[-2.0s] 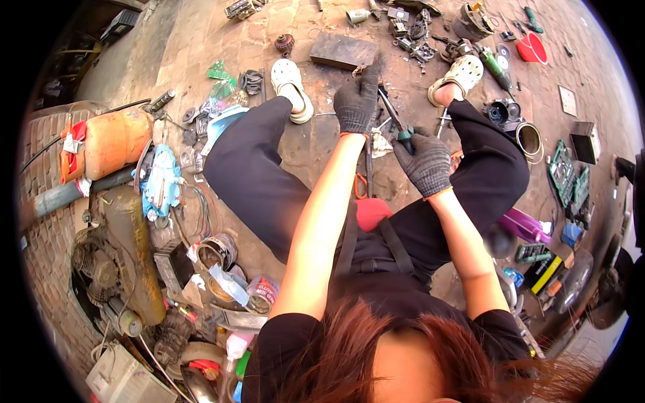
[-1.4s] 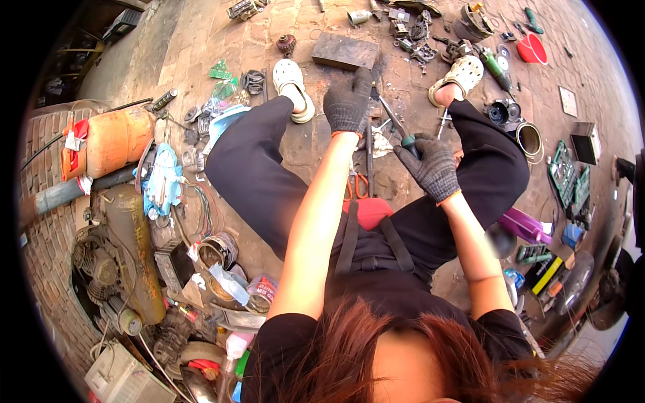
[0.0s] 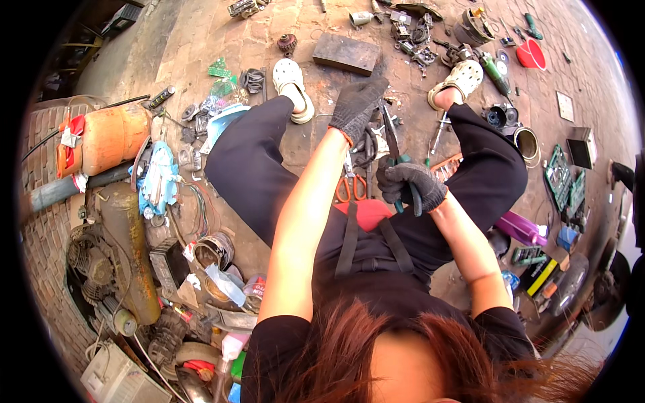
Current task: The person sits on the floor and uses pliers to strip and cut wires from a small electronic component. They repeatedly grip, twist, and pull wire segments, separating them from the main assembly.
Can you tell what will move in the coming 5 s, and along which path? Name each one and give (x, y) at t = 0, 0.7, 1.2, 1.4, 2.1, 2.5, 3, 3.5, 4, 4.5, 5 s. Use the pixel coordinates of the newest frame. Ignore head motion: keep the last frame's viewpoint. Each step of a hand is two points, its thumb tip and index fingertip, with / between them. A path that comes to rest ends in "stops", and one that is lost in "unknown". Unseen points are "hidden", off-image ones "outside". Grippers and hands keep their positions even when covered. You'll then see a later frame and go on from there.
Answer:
green-handled long-nose pliers: (395, 154) (395, 163) (402, 166) (401, 168) (413, 174) (430, 134) (428, 131) (436, 121) (405, 160) (404, 164) (415, 164)
wiring assembly with copper coils: (377, 113) (395, 108) (391, 108) (395, 104) (375, 87) (360, 81) (347, 79) (344, 82) (368, 119) (379, 116) (368, 124)
left hand: (382, 81)/(385, 85) (372, 79)/(382, 94) (381, 79)/(394, 85) (395, 94)/(397, 78) (381, 92)/(381, 95) (401, 108)/(388, 110) (412, 118)/(382, 103) (396, 111)/(373, 105) (354, 110)/(364, 116) (373, 117)/(377, 122) (353, 111)/(373, 117)
right hand: (389, 173)/(391, 174) (411, 182)/(398, 185) (400, 192)/(393, 189) (393, 195)/(388, 191) (404, 197)/(398, 174) (433, 149)/(446, 132) (436, 140)/(451, 122) (416, 131)/(423, 138) (401, 180)/(390, 175) (400, 176)/(398, 185) (403, 181)/(393, 178)

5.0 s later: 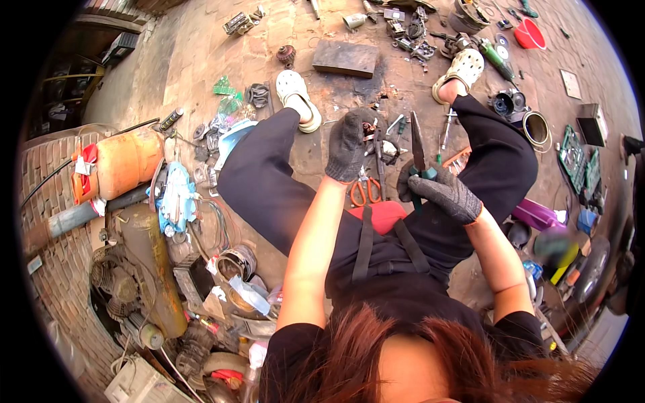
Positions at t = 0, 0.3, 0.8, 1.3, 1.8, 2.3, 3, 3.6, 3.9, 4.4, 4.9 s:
green-handled long-nose pliers: (420, 164) (419, 134) (419, 139) (426, 135) (440, 128) (456, 166) (443, 122) (451, 119) (449, 131) (434, 142) (432, 141)
wiring assembly with copper coils: (370, 129) (380, 133) (385, 136) (390, 137) (397, 133) (410, 89) (386, 106) (400, 110) (351, 94) (347, 90) (346, 91)
left hand: (353, 118)/(374, 121) (364, 119)/(382, 129) (378, 126)/(380, 133) (369, 117)/(382, 126) (410, 123)/(396, 115) (423, 135)/(429, 110) (408, 135)/(406, 112) (410, 124)/(408, 99) (383, 125)/(396, 105) (377, 124)/(385, 105) (380, 121)/(384, 109)
right hand: (409, 183)/(400, 180) (396, 146)/(389, 142) (392, 154)/(393, 131) (390, 150)/(394, 138) (407, 141)/(417, 134) (446, 140)/(459, 135) (419, 124)/(423, 120) (427, 125)/(426, 120) (441, 150)/(443, 136) (435, 161)/(436, 144) (430, 160)/(441, 147)

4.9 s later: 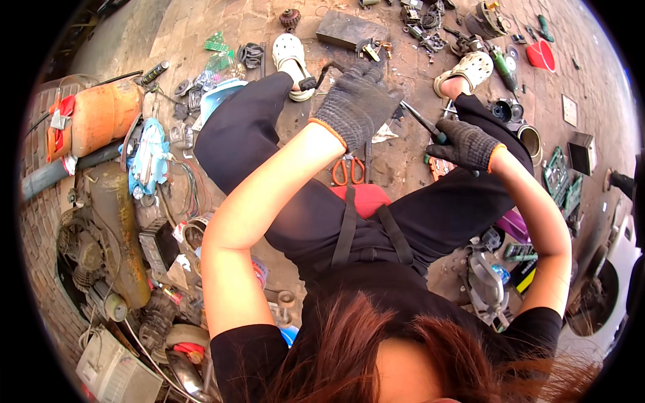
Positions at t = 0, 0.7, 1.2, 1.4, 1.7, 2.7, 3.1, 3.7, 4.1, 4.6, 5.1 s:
green-handled long-nose pliers: (434, 132) (422, 154) (397, 177) (390, 178) (379, 171) (369, 158) (368, 160) (367, 167) (388, 171) (392, 169) (395, 171)
wiring assembly with copper coils: (358, 62) (379, 85) (402, 115) (402, 132) (394, 142) (375, 127) (362, 132) (366, 145) (388, 125) (400, 137) (406, 150)
left hand: (387, 101)/(394, 90) (382, 108)/(401, 87) (384, 133)/(376, 140) (377, 129)/(374, 133) (366, 120)/(361, 131) (353, 103)/(362, 115) (344, 112)/(358, 124) (355, 132)/(365, 141) (357, 121)/(364, 140) (347, 107)/(374, 105) (383, 125)/(378, 124)
right hand: (430, 151)/(442, 140) (412, 172)/(423, 167) (385, 188)/(396, 181) (377, 188)/(389, 181) (365, 182)/(379, 176) (360, 171)/(374, 160) (368, 181)/(374, 169) (369, 186)/(368, 161) (377, 186)/(376, 167) (381, 184)/(386, 163) (383, 191)/(391, 162)

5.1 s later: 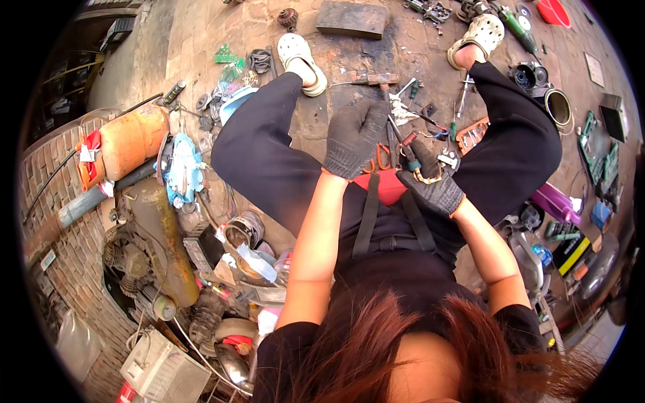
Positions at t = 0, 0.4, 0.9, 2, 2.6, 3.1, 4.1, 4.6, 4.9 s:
green-handled long-nose pliers: (409, 155) (408, 156) (417, 166) (410, 152) (406, 148) (417, 135) (431, 174) (431, 174) (424, 182)
wiring assembly with copper coils: (413, 133) (416, 140) (405, 140) (351, 77) (351, 75) (366, 72) (358, 79) (363, 74) (352, 49)
left hand: (383, 111)/(381, 110) (378, 108)/(379, 113) (392, 131)/(398, 113) (368, 83)/(385, 92) (368, 76)/(381, 79) (383, 82)/(401, 86) (380, 91)/(394, 93) (400, 99)/(419, 97) (370, 66)/(390, 72)
right hand: (400, 177)/(403, 146) (405, 179)/(406, 150) (413, 178)/(414, 161) (409, 166)/(413, 144) (401, 155)/(409, 137) (415, 142)/(415, 121) (427, 203)/(422, 192) (427, 204)/(425, 200) (428, 204)/(424, 189)

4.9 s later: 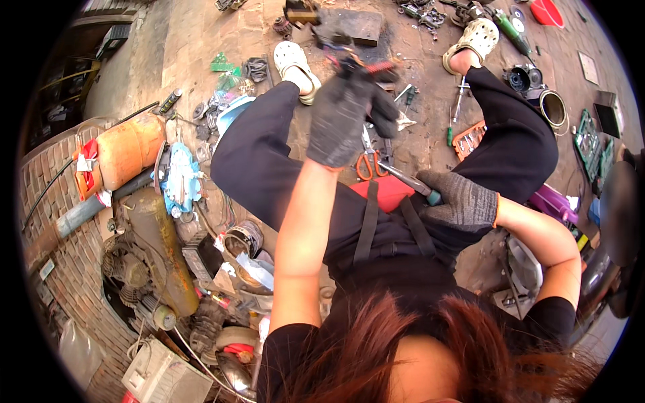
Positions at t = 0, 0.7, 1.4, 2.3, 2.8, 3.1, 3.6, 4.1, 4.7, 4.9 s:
green-handled long-nose pliers: (423, 189) (432, 152) (431, 146) (429, 158) (431, 151) (428, 156) (417, 162) (414, 162) (414, 169) (405, 182)
wiring assembly with copper coils: (351, 60) (343, 77) (380, 108) (371, 97) (369, 94) (373, 95) (380, 94) (383, 99) (388, 99) (384, 104)
left hand: (370, 78)/(389, 83) (359, 83)/(381, 83) (383, 109)/(399, 112) (393, 108)/(392, 108) (385, 100)/(380, 104) (359, 93)/(379, 92) (367, 95)/(384, 92) (372, 96)/(389, 95) (372, 91)/(392, 91) (369, 96)/(394, 93)
right hand: (427, 211)/(423, 197) (425, 173)/(415, 161) (407, 159)/(408, 147) (432, 175)/(432, 144) (430, 165)/(434, 143) (427, 173)/(428, 158) (413, 182)/(419, 155) (415, 181)/(419, 156) (402, 187)/(404, 180) (397, 201)/(394, 199)

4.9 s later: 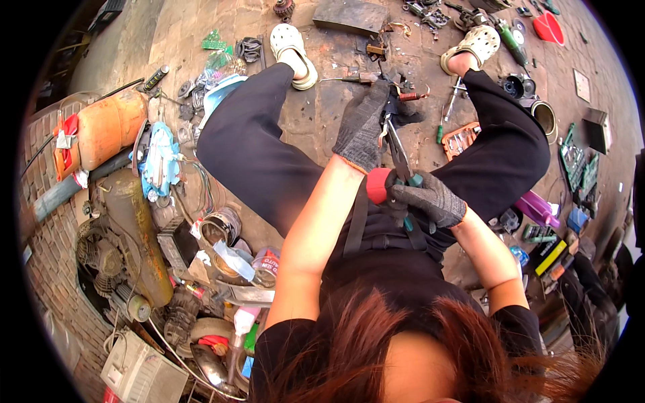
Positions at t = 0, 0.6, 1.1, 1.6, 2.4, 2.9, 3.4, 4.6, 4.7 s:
green-handled long-nose pliers: (403, 172) (415, 179) (437, 170) (442, 174) (425, 165) (427, 167) (434, 161) (444, 151) (441, 152)
wiring assembly with copper coils: (391, 93) (409, 95) (404, 82) (389, 74) (402, 83) (403, 84) (411, 85) (405, 80) (404, 80)
left hand: (377, 83)/(401, 83) (394, 90)/(412, 94) (410, 90)/(418, 90) (398, 81)/(402, 81) (416, 97)/(417, 91) (419, 100)/(419, 94) (422, 104)/(422, 90) (408, 86)/(414, 81) (410, 86)/(416, 82)
right hand: (395, 191)/(390, 190) (427, 197)/(415, 210) (450, 184)/(413, 198) (449, 191)/(400, 202) (417, 181)/(403, 197) (424, 189)/(401, 192) (437, 170)/(412, 190) (428, 167)/(412, 177) (429, 168)/(412, 178)

